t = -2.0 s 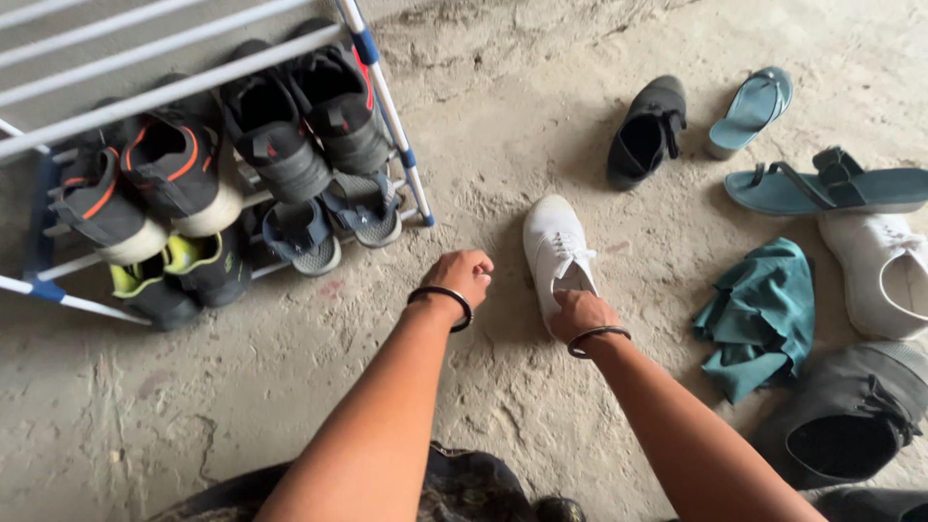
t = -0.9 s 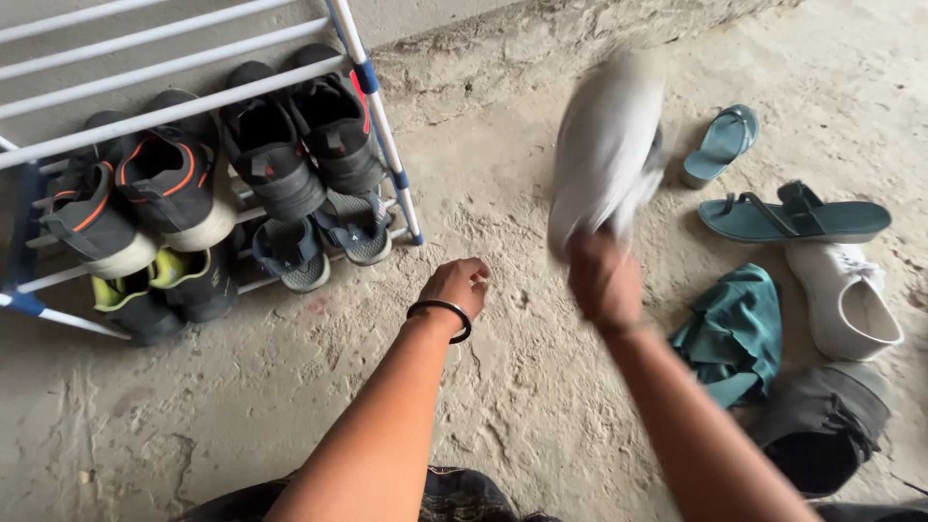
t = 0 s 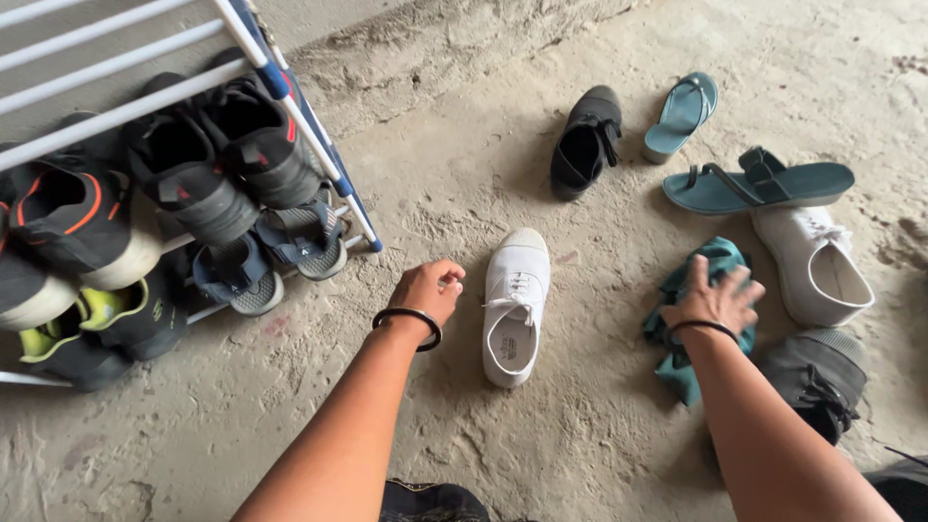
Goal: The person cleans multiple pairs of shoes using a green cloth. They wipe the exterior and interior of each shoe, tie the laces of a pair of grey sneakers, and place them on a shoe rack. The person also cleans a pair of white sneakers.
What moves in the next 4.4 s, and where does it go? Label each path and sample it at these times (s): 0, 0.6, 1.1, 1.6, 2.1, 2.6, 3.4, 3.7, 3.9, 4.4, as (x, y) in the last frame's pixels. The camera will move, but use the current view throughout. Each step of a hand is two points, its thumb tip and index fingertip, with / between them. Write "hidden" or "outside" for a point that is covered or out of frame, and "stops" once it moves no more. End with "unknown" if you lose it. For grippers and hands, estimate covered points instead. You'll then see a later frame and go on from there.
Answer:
white canvas sneaker: (515, 306) (515, 306) (515, 306) (515, 306) (515, 306) (525, 283) (532, 278) (534, 261) (518, 297) (508, 312)
green cloth: (702, 319) (603, 277) (549, 280) (629, 65) (535, 311) (536, 248) (534, 266) (538, 253) (512, 275) (649, 82)
left hand: (459, 284)/(459, 276) (474, 283)/(475, 275) (474, 272)/(468, 275) (465, 278)/(458, 279) (468, 282)/(459, 278) (469, 279)/(459, 272) (449, 259)/(449, 257) (444, 261)/(444, 259) (451, 274)/(451, 270) (465, 281)/(465, 272)
right hand: (659, 311)/(694, 259) (637, 245)/(635, 251) (556, 264)/(562, 266) (582, 179)/(589, 167) (518, 337)/(540, 315) (576, 264)/(555, 228) (569, 280)/(573, 267) (547, 283)/(549, 276) (538, 294)/(546, 278) (613, 172)/(630, 141)

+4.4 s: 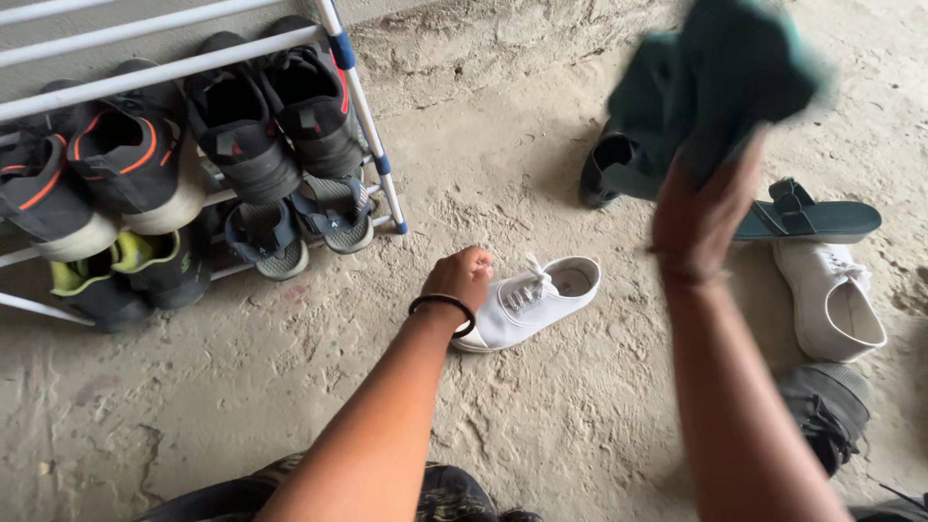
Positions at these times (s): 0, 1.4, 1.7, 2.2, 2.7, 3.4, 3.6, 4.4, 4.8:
white canvas sneaker: (525, 304) (517, 330) (515, 280) (560, 259) (566, 280) (544, 286) (533, 275) (530, 267) (559, 261)
green cloth: (708, 94) (636, 353) stops
left hand: (487, 269)/(488, 260) (465, 268)/(467, 261) (403, 231)/(406, 230) (410, 243)/(410, 240) (431, 246)/(433, 245) (459, 250)/(460, 268) (456, 257)/(457, 274) (449, 260)/(449, 276) (461, 257)/(460, 273)
right hand: (652, 180)/(673, 152) (516, 315)/(535, 312) (558, 250)/(561, 267) (576, 256)/(564, 267) (571, 280)/(564, 295) (550, 251)/(558, 255) (547, 269)/(560, 252) (502, 348)/(537, 267) (563, 292)/(561, 283)

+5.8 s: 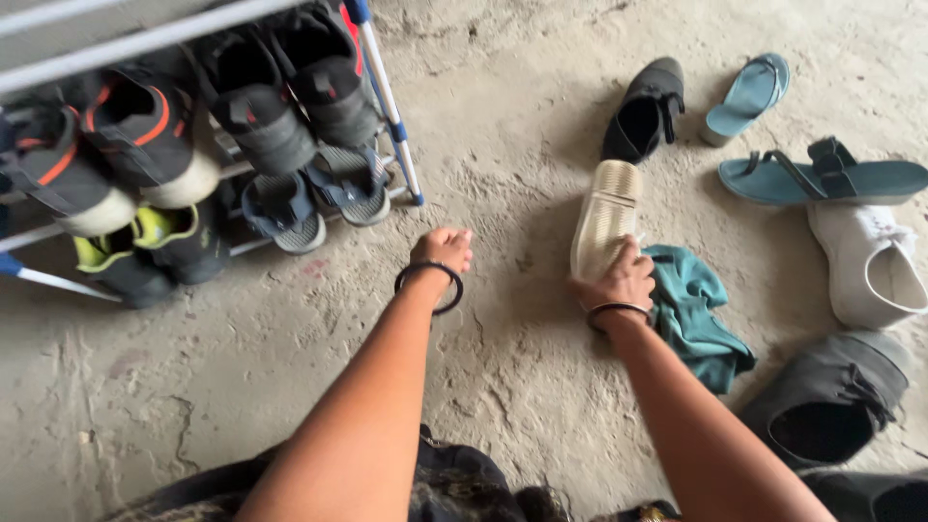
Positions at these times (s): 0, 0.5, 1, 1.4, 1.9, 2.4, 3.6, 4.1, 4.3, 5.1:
white canvas sneaker: (606, 222) (561, 260) (589, 254) (564, 254) (574, 262) (561, 261) (583, 257) (564, 238) (549, 252) (518, 234)
green cloth: (693, 315) (693, 315) (693, 315) (693, 315) (666, 296) (651, 207) (584, 283) (759, 107) hidden (411, 469)
left hand: (469, 232)/(469, 242) (480, 233)/(479, 244) (486, 233)/(485, 245) (496, 237)/(492, 250) (512, 291)/(524, 264) (510, 308)/(504, 293) (531, 285)/(540, 268) (560, 213)/(561, 216) (541, 215)/(540, 226) (511, 192)/(515, 193)
right hand: (569, 274)/(627, 238) (561, 309)/(579, 254) (628, 214)/(628, 216) (597, 237)/(609, 215) (629, 314)/(662, 264) (646, 211)/(647, 192) (574, 275)/(593, 262) (712, 66)/(775, 8) (608, 217)/(624, 214) (581, 246)/(568, 216)

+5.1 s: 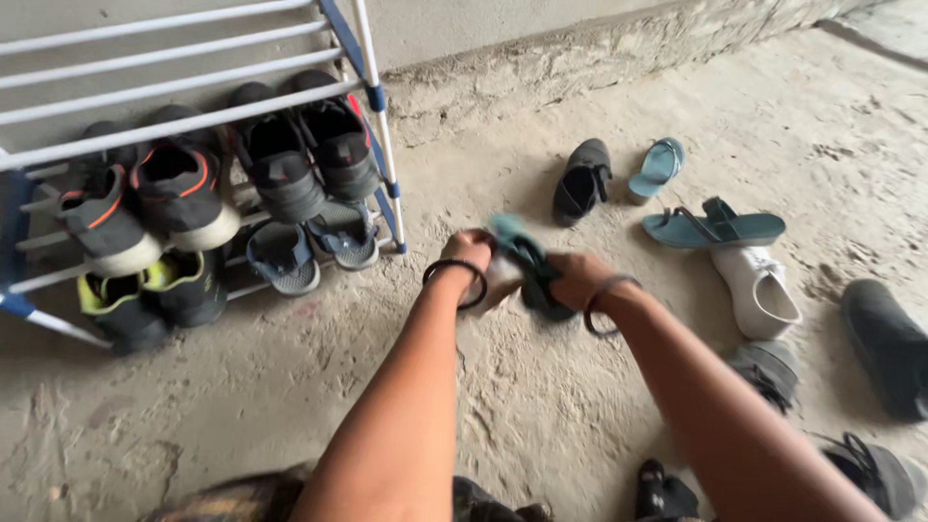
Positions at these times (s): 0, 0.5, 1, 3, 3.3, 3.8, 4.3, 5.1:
white canvas sneaker: (496, 276) (495, 276) (485, 291) (494, 253) (488, 254) (506, 281) (530, 281) (500, 325)
green cloth: (531, 270) (603, 113) (564, 187) (588, 110) (571, 352) (528, 221) (588, 160) (556, 241)
left hand: (489, 240)/(492, 243) (501, 241)/(503, 245) (489, 258)/(492, 257) (461, 226)/(467, 227) (455, 227)/(460, 230) (497, 225)/(496, 233) (517, 285)/(516, 284) (485, 280)/(490, 278)
right hand: (550, 277)/(538, 255) (608, 173)/(621, 138) (590, 203)/(588, 161) (610, 175)/(618, 121) (569, 319)/(562, 308) (565, 238)/(551, 206) (599, 220)/(603, 206) (561, 270)/(574, 256)

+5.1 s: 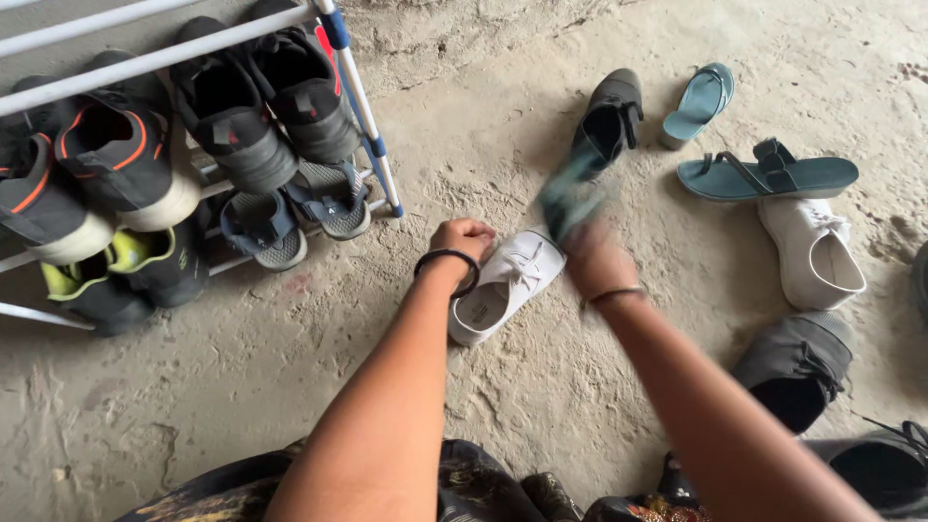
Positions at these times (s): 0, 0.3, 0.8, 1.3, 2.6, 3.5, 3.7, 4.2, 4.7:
white canvas sneaker: (506, 286) (506, 286) (506, 286) (506, 286) (506, 286) (522, 272) (523, 275) (506, 270) (508, 269)
white canvas sneaker: (812, 251) (812, 251) (812, 251) (812, 251) (740, 269) (630, 240) (630, 234) (623, 236) (623, 236)
green cloth: (573, 199) (569, 223) (573, 327) (598, 343) (598, 343) (598, 343) (598, 343) (583, 351) (630, 396)
teal sandal with wide strap: (767, 175) (767, 175) (767, 175) (767, 175) (755, 194) (742, 211) stops
left hand: (489, 241)/(495, 239) (482, 240)/(485, 236) (515, 240)/(516, 235) (554, 241)/(555, 237) (546, 266)/(546, 263) (514, 293)/(527, 264) (517, 294)/(525, 266) (503, 282)/(481, 253) (525, 287)/(522, 279)
right hand: (578, 231)/(595, 213) (608, 207)/(597, 195) (591, 354)/(579, 334) (746, 280)/(762, 265) (681, 291)/(693, 282) (601, 292)/(594, 279) (600, 259)/(602, 242) (578, 338)/(564, 295) (602, 363)/(598, 365)

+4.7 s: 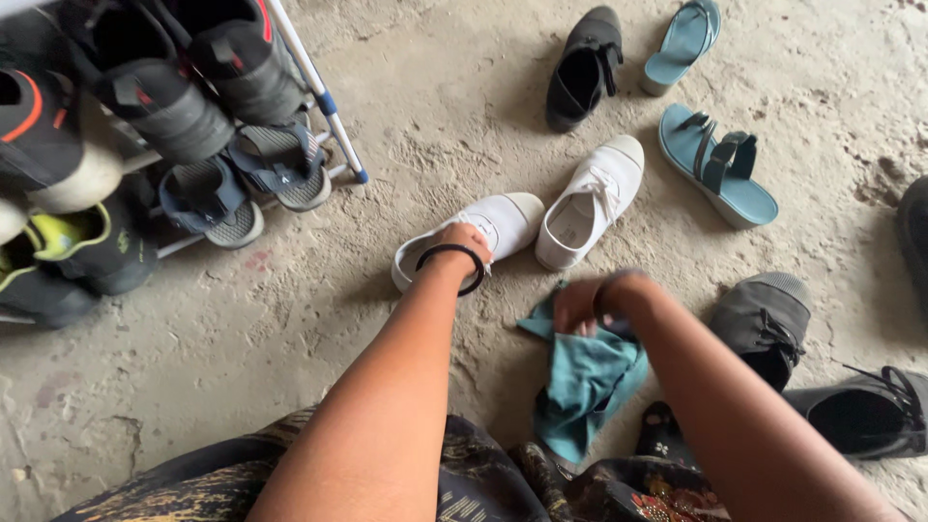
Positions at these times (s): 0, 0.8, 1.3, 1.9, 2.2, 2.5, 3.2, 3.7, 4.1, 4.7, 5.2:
white canvas sneaker: (473, 239) (471, 236) (427, 215) stops
white canvas sneaker: (590, 200) (594, 204) (562, 192) (554, 157) (525, 240) (520, 241) (525, 237) (513, 237) (512, 230) (516, 215) (518, 204)
green cloth: (587, 370) (568, 369) (568, 369) (568, 369) (568, 369) (568, 369) (569, 367) (539, 206) (544, 197) (538, 181) (561, 189)
left hand: (490, 258)/(487, 250) (476, 231)/(467, 224) (457, 214)/(437, 203) (453, 198)/(450, 193) (465, 205)/(465, 201) (472, 217)/(473, 215) (513, 189)/(521, 227) (476, 204)/(505, 233) (506, 220)/(512, 231) (499, 215)/(508, 229) (501, 202)/(513, 214)
right hand: (569, 335)/(566, 337) (565, 234)/(584, 223) (535, 247)/(547, 226) (528, 222)/(531, 218) (518, 260)/(517, 254) (569, 266)/(578, 253) (590, 337)/(586, 328) (535, 234)/(549, 195) (551, 234)/(545, 198) (526, 231)/(534, 199) (568, 213)/(567, 180)

